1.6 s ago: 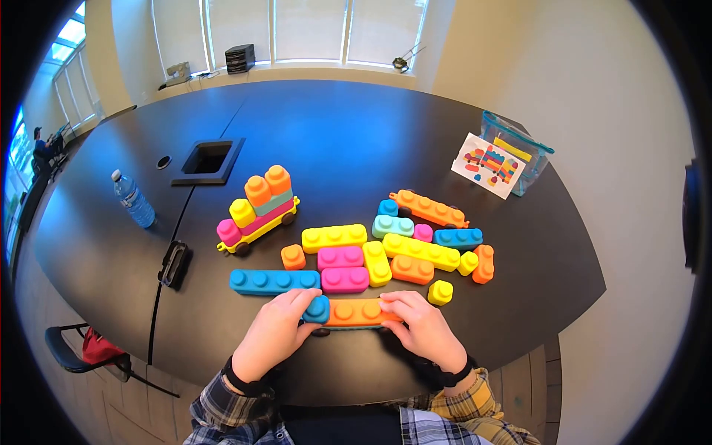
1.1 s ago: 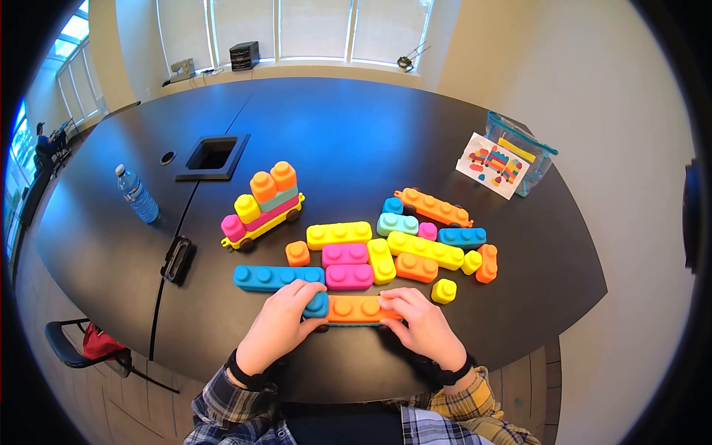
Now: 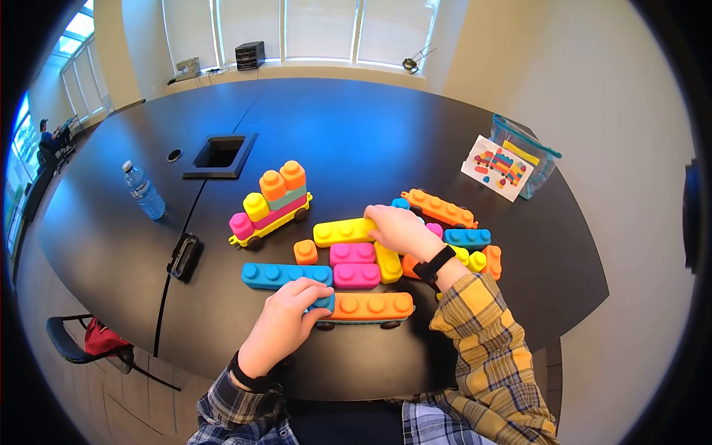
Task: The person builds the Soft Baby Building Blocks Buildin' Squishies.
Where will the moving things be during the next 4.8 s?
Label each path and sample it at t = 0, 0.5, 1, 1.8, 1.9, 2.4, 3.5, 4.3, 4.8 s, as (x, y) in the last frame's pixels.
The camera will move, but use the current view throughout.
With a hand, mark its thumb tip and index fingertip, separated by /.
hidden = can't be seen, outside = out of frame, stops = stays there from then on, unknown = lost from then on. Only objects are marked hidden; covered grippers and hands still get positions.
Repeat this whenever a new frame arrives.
teal wheeled train base with long orange block: (365, 309) (363, 317) (362, 319) (367, 320) (366, 320) (366, 320) (364, 321) (360, 321) (358, 323)
yellow three-stud block: (345, 231) (383, 290) (377, 302) (379, 303) stops
pink two-stud block: (353, 253) (353, 253) (353, 253) (353, 253) (353, 253) (353, 253) (328, 290) (333, 298) (331, 297)
left hand: (324, 309)/(328, 290) (325, 309)/(329, 291) (328, 311)/(330, 289) (327, 310)/(329, 289) (327, 310)/(329, 289) (323, 298)/(328, 284) (313, 295)/(312, 271) (323, 307)/(321, 278) (328, 307)/(318, 278)
right hand: (371, 231)/(372, 217) (414, 294)/(414, 273) (389, 312)/(386, 283) (404, 313)/(406, 285) (403, 312)/(406, 286) (405, 312)/(408, 285) (404, 312)/(405, 285) (403, 309)/(403, 282) (375, 278)/(377, 264)

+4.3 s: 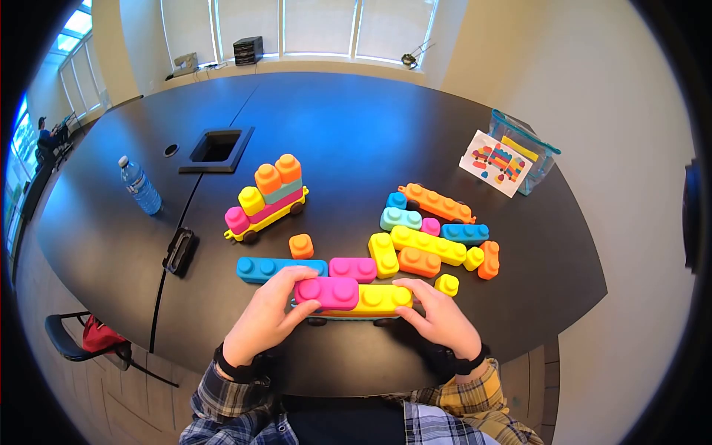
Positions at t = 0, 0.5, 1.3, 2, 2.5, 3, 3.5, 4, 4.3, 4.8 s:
yellow three-stud block: (378, 298) (377, 301) (370, 309) (368, 312) (366, 313) (366, 312) (361, 315) stops
pink two-stud block: (327, 293) (325, 292) (326, 292) (328, 291) (329, 291) (329, 291) (329, 305) (334, 307) stops
pink two-stud block: (353, 268) (352, 268) (393, 288) (390, 294) (391, 294) (391, 293) (381, 308) stops
long blue four-stud block: (277, 267) (277, 267) (277, 267) (277, 267) (277, 267) (270, 263) (351, 286) (355, 286) (357, 285) (356, 279)
left hand: (317, 302)/(315, 273) (322, 301)/(312, 272) (323, 302)/(313, 273) (323, 301)/(314, 272) (275, 291)/(264, 242) (249, 274)/(244, 246) (321, 297)/(306, 250) (320, 296)/(312, 258) stops
right hand: (398, 304)/(399, 277) (370, 272)/(373, 258) (409, 295)/(402, 270) (387, 303)/(384, 277) (397, 303)/(406, 260) (399, 308)/(405, 272) (394, 297)/(409, 248) (398, 290)/(404, 263) stops

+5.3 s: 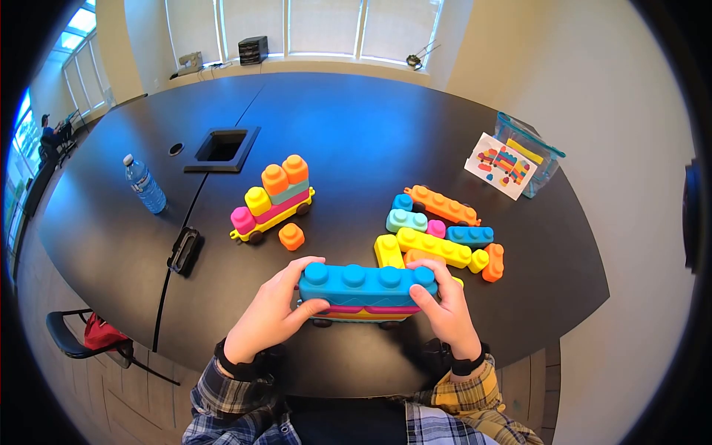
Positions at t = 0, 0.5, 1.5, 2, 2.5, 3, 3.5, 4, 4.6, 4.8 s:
teal wheeled train base with long orange block: (357, 319) (359, 321) (357, 323) (357, 323) (357, 325) (357, 324) (366, 220) (357, 195) stops
blue one-stud block: hidden hidden hidden hidden hidden hidden (321, 207) (328, 180) stops
yellow three-stud block: (366, 315) (368, 318) (367, 319) (367, 320) (367, 321) (367, 321) (377, 212) (368, 184) stops
pink two-stud block: (339, 310) (341, 313) (334, 311) (334, 314) (335, 316) (334, 316) (337, 196) (337, 170) stops
pink two-stud block: (388, 310) (390, 314) (389, 314) (389, 316) (388, 316) (390, 315) (405, 206) (387, 175) (378, 170) (379, 174)
long blue four-stud block: (367, 284) (370, 291) (368, 292) (368, 295) (368, 296) (369, 295) (376, 175) (365, 151) stops
orange one-stud block: (291, 236) (291, 236) (292, 236) (302, 259) (312, 289) (315, 287) (316, 149) (325, 133) (317, 143) (323, 139)
yellow train car with stepped blocks: (273, 202) (273, 202) (273, 202) (273, 202) (273, 202) (273, 202) (273, 202) (273, 202) (286, 182) (283, 185)
left hand: (328, 305)/(320, 257) (325, 302)/(321, 263) (297, 239)/(285, 218) (296, 276)/(307, 235) (308, 305)/(317, 265) (320, 320)/(313, 267) (316, 205)/(318, 166) (322, 175)/(319, 151) (288, 177)/(279, 154) (285, 178)/(276, 160)
right hand: (406, 290)/(411, 263) (406, 300)/(413, 270) (402, 299)/(413, 269) (402, 300)/(412, 269) (400, 301)/(411, 269) (399, 313)/(415, 263) (411, 212)/(424, 176) (389, 179)/(401, 159) (381, 174)/(388, 152) (384, 179)/(388, 154)

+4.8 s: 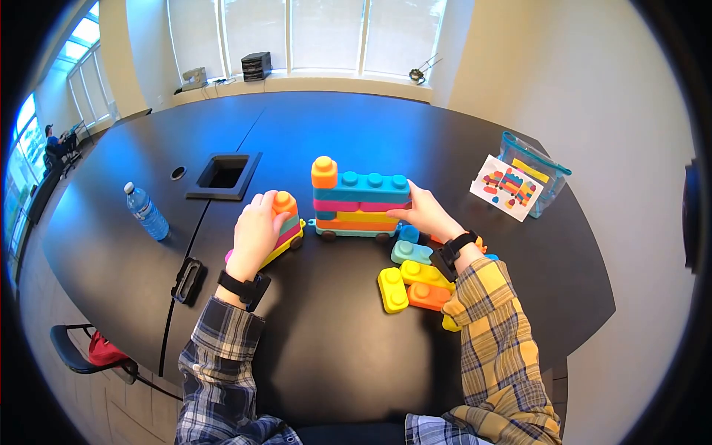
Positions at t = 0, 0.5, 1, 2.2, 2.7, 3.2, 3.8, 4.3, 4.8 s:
yellow train car with stepped blocks: (281, 229) (287, 236) (274, 254) stops
orange wheeled train base: (477, 241) (456, 235) (440, 231) (356, 354) (373, 345) (372, 344) (373, 346) (370, 352) (365, 362)
blue three-stud block: (481, 278) (481, 278) (481, 278) (481, 278) (481, 278) (481, 278) (475, 266) (486, 256) (366, 366)
left hand: (286, 211)/(277, 193) (292, 219)/(284, 198) (313, 275)/(312, 248) (343, 365)/(345, 336) (343, 358)/(344, 329) unknown
right hand: (387, 211)/(391, 184) (393, 220)/(397, 192) (445, 239)/(442, 213) (371, 360)/(359, 333) (402, 348)/(403, 332) (409, 347)/(411, 331) (492, 260)/(497, 251) (504, 258)/(512, 250) (388, 348)/(400, 332)

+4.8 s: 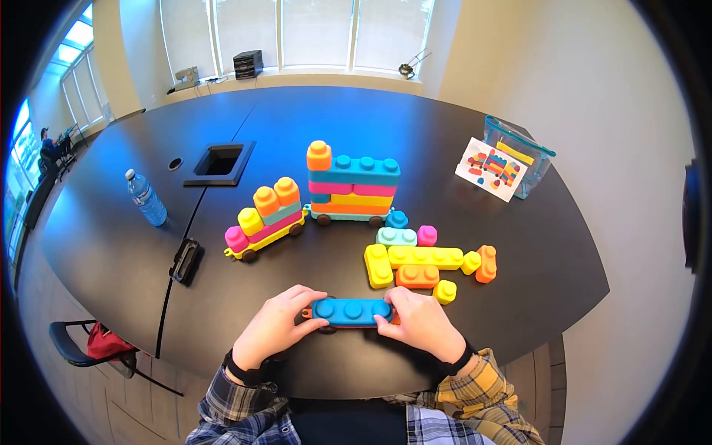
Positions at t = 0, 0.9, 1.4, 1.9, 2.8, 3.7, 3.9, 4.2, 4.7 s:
orange wheeled train base: (355, 325) (355, 320) (359, 321) (358, 320) (366, 316) stops
blue three-stud block: (352, 311) (350, 304) (347, 303) (349, 303) (355, 300) stops
yellow one-stud block: (445, 291) (445, 291) (445, 291) (445, 291) (445, 291) (426, 295) (406, 300) stops
left hand: (325, 322)/(325, 291) (326, 313)/(325, 293) (324, 310)/(323, 291) stops
right hand: (378, 316)/(389, 299) (376, 310)/(388, 301) (388, 305)/(382, 294) (383, 302)/(382, 295) (420, 279)/(422, 267) (431, 301)/(434, 283) (409, 307)/(410, 288) stops

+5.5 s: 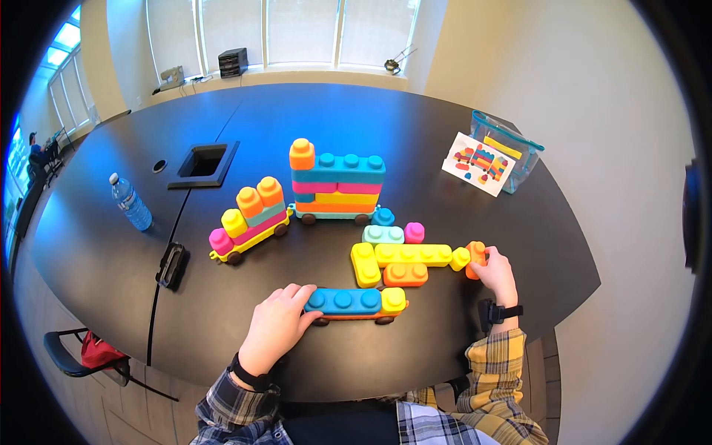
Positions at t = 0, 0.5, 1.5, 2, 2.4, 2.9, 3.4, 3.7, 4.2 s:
blue three-stud block: (344, 301) (336, 303) (344, 312) (365, 301) (366, 302) (372, 304) (373, 303) (368, 302) (352, 308)
orange two-stud block: (475, 258) (361, 283) (332, 295) (328, 297) (329, 298) (336, 299) (340, 298) (336, 294) (334, 293)
orange two-stud block: (405, 275) (405, 275) (405, 275) (405, 275) (405, 275) (405, 275) (406, 275) (416, 263) (386, 291)
left hand: (318, 312)/(313, 287) (315, 304)/(310, 265) (312, 297)/(308, 275) (310, 302)/(305, 280) (309, 305)/(305, 283) (323, 309)/(318, 283) (330, 308)/(329, 281) (324, 302)/(324, 277) (324, 301)/(323, 277)
right hand: (472, 261)/(485, 248) (379, 297)/(376, 265) (347, 311)/(338, 272) (343, 312)/(336, 274) (342, 315)/(335, 278) (379, 282)/(379, 257) (417, 274)/(426, 261) (424, 262)/(433, 250) (395, 292)/(396, 273)

